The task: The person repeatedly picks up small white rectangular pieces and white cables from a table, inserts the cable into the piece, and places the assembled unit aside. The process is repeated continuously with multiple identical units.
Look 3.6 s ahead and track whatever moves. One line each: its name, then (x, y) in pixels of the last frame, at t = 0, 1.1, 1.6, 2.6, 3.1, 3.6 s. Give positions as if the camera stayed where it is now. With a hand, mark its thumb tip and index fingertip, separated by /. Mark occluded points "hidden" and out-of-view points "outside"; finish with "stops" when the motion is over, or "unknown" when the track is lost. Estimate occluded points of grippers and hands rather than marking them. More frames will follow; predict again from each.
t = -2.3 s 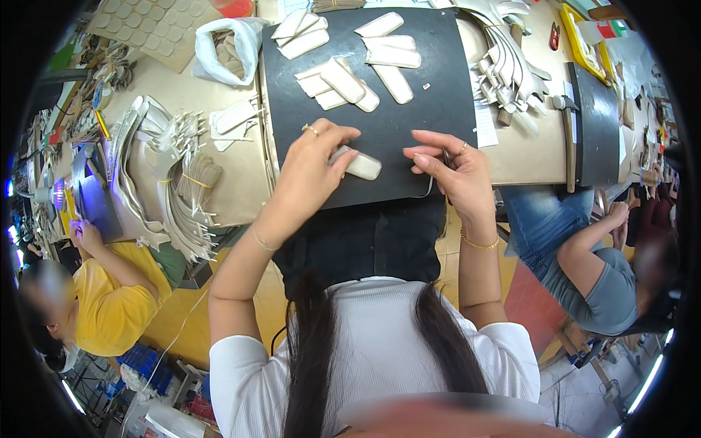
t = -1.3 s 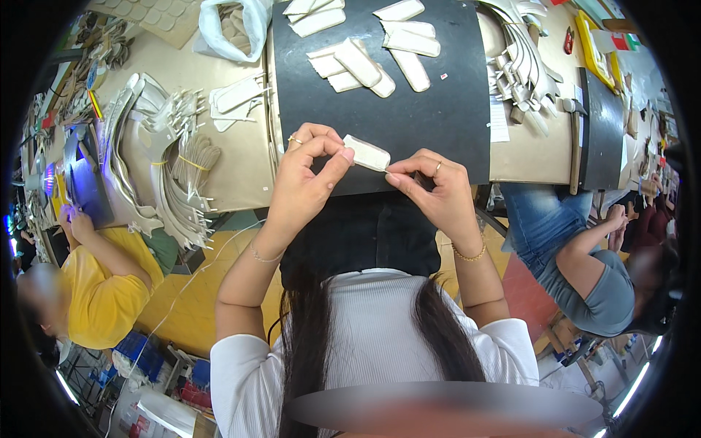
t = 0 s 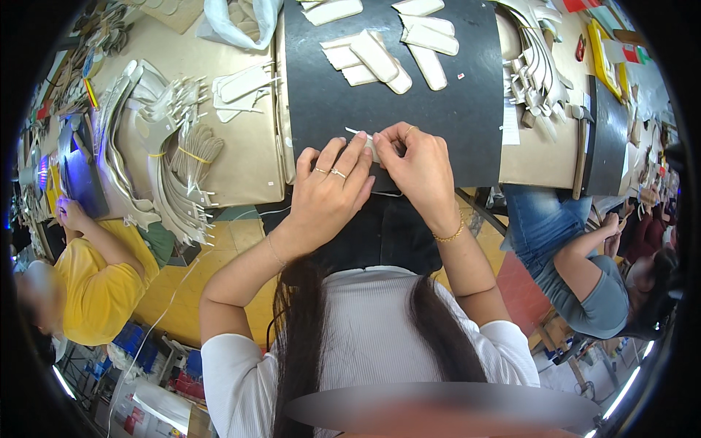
white rounded rectangular piece: (370, 149) (393, 159) (398, 160) (396, 157) stops
long thin white cable strip: (383, 195) (398, 198) (399, 196) (380, 194) stops
left hand: (363, 180)/(367, 151) (372, 171)/(395, 147) (379, 170)/(395, 148) (371, 158)/(381, 136) stops
right hand: (377, 136)/(386, 143) (417, 163)/(416, 151) (420, 178)/(409, 155) (404, 125)/(402, 113) (405, 156)/(398, 139) (402, 167)/(396, 140)

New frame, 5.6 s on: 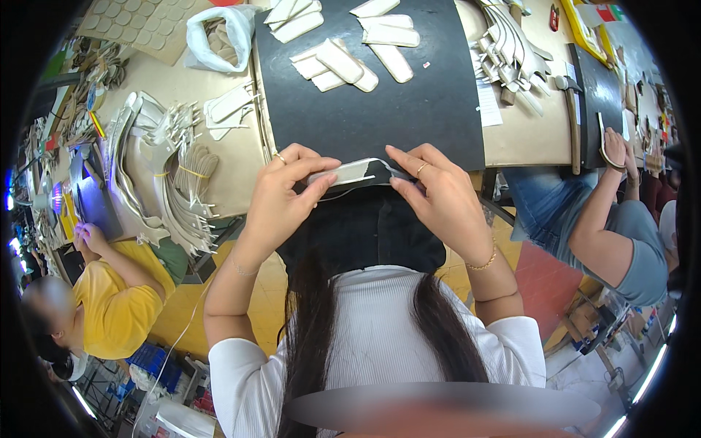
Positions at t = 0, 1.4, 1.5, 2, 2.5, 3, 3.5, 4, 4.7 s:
white rounded rectangular piece: (341, 173) (226, 98) stops
white rounded rectangular piece: (340, 61) (340, 61) (340, 61) (345, 62) (350, 63) (348, 122) (355, 143) (355, 144) (362, 144)
long thin white cable strip: (342, 195) (393, 149) (393, 145) (394, 169) (394, 172) (388, 177) (386, 185) (387, 183) (398, 179)
purple-handled thread snips: (401, 175) (467, 125) (470, 134) (455, 148) (454, 142) (458, 145) (395, 131) (372, 123) hidden
left hand: (331, 176)/(335, 161) (396, 159)/(392, 164) (392, 155)/(393, 161) (338, 70)/(347, 47) (332, 69)/(333, 45) (352, 125)/(357, 101) (354, 181)/(351, 154) stops
right hand: (399, 179)/(391, 148) (455, 90)/(445, 74) (452, 93)/(438, 94) (429, 121)/(414, 120) (433, 117)/(422, 122) (430, 123)/(417, 121) (364, 136)/(371, 143) (352, 131)/(366, 141) (390, 133)/(406, 139)

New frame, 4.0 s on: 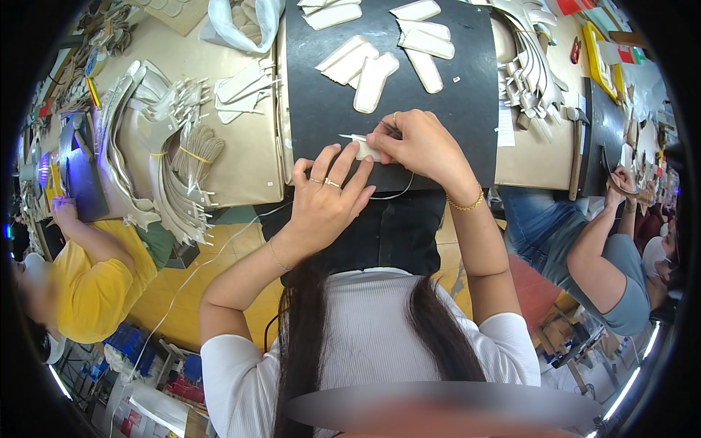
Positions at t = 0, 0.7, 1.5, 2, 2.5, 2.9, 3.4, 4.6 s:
white rounded rectangular piece: (370, 150) (378, 150) (387, 157) (389, 158) (389, 162) (390, 164) (388, 162) (380, 165)
long thin white cable strip: (399, 194) (409, 191) (397, 202) (394, 201) (389, 194) (384, 194) (378, 195) (399, 205)
purple-handled thread snips: (392, 131) hidden hidden (417, 191) hidden hidden hidden (415, 196)
left hand: (364, 189)/(366, 161) (368, 186)/(366, 158) (359, 164)/(397, 144) (365, 162)/(397, 144) (375, 163)/(377, 140) (377, 167)/(380, 141) (379, 166)/(385, 139) (371, 167)/(374, 141)
right hand: (371, 136)/(382, 148) (407, 144)/(420, 151) (419, 180)/(410, 153) (418, 184)/(407, 158) (415, 158)/(401, 136) (404, 163)/(402, 141) (404, 174)/(396, 147) (416, 191)/(407, 166)

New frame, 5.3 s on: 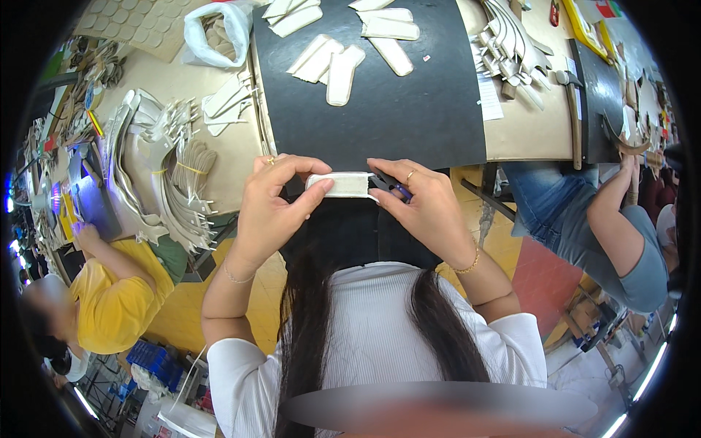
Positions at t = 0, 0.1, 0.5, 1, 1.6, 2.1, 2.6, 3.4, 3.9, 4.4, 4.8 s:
white rounded rectangular piece: (338, 185) (337, 186) (308, 153) (222, 102) stops
white rounded rectangular piece: (341, 80) (341, 80) (341, 80) (341, 80) (337, 82) (346, 143) (346, 143) (329, 142) (335, 143) (346, 145) (349, 144)
long thin white cable strip: (375, 198) (374, 199) (345, 191) (381, 180) (391, 178) (382, 191) (362, 190) (364, 189) (365, 187) (371, 183) (385, 182)
purple-handled thread snips: (390, 185) (392, 186) (415, 167) (482, 149) (479, 152) (434, 146) (405, 170) hidden hidden hidden hidden
left hand: (328, 185)/(323, 172) (326, 186)/(321, 173) (283, 153)/(277, 142) (337, 97)/(317, 71) (343, 78)/(332, 51) (347, 145)/(338, 126) (337, 143)/(332, 154) (344, 178)/(340, 151) stops
right hand: (375, 194)/(370, 161) (372, 188)/(367, 158) (390, 164)/(389, 143) (452, 130)/(454, 122) (455, 135)/(450, 121) (400, 146)/(394, 128) (374, 168)/(374, 147) (333, 138)/(348, 140) (346, 131)/(361, 136) (359, 132)/(374, 136) (381, 133)/(398, 137)

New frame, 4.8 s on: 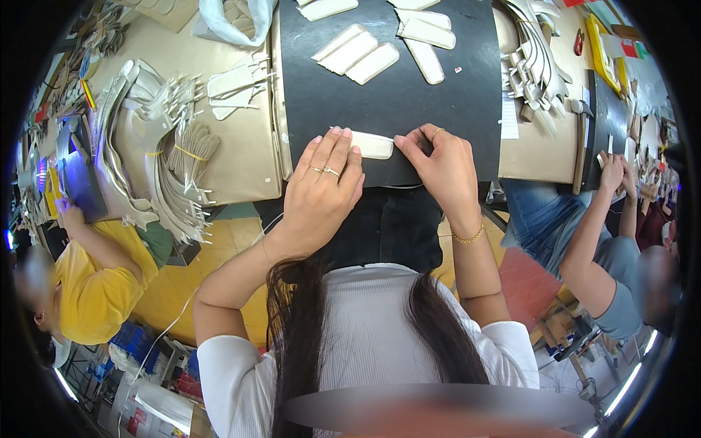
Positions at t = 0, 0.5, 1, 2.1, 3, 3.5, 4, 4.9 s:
white rounded rectangular piece: (367, 146) (377, 150) (377, 150) (378, 147) (368, 137) (368, 137) (361, 147) (340, 173)
long thin white cable strip: (396, 187) (391, 187) (388, 194) (362, 190) (361, 201) (360, 203) (370, 194) (357, 190)
purple-handled thread snips: hidden hidden hidden hidden (403, 179) (415, 177) (427, 175) (413, 183)
left hand: (354, 177)/(356, 149) (353, 168)/(383, 139) (357, 165)/(382, 137) (365, 155)/(367, 126) (356, 147)/(362, 115) (357, 147)/(362, 115) (353, 149)/(349, 123) (327, 170)/(319, 157)
right hand: (398, 137)/(413, 142) (404, 160)/(407, 149) (410, 176)/(398, 148) (395, 155)/(385, 130) (404, 167)/(389, 144) (410, 177)/(394, 151) (405, 174)/(415, 150) (396, 173)/(397, 153)

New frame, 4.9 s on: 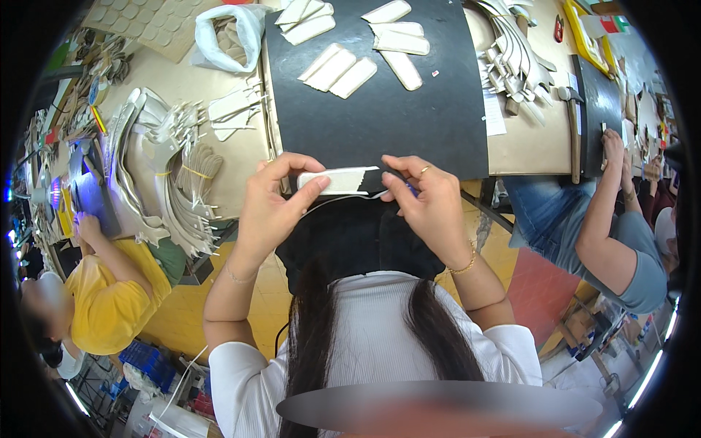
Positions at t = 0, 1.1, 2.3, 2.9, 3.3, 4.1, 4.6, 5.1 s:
white rounded rectangular piece: (332, 182) (228, 107) stops
white rounded rectangular piece: (331, 70) (328, 69) (375, 168) (356, 162) (357, 164) (371, 163) (374, 164) (380, 166)
long thin white cable strip: (350, 197) (386, 192) (378, 205) (379, 197) (381, 202) (396, 202) (394, 196) (385, 228)
purple-handled thread snips: (403, 186) (472, 166) (431, 188) hidden hidden hidden hidden hidden
left hand: (319, 180)/(312, 169) (331, 80)/(316, 63) (372, 163)/(367, 171) (356, 199)/(355, 170) (357, 200)/(358, 168) (359, 199)/(357, 168) (364, 183)/(389, 157) (367, 179)/(387, 158)
right hand: (385, 178)/(385, 160) (444, 146)/(442, 135) (399, 185)/(399, 163) (359, 160)/(366, 164) (364, 152)/(368, 159) (399, 151)/(413, 157) (402, 159)/(409, 157) (409, 194)/(398, 165)

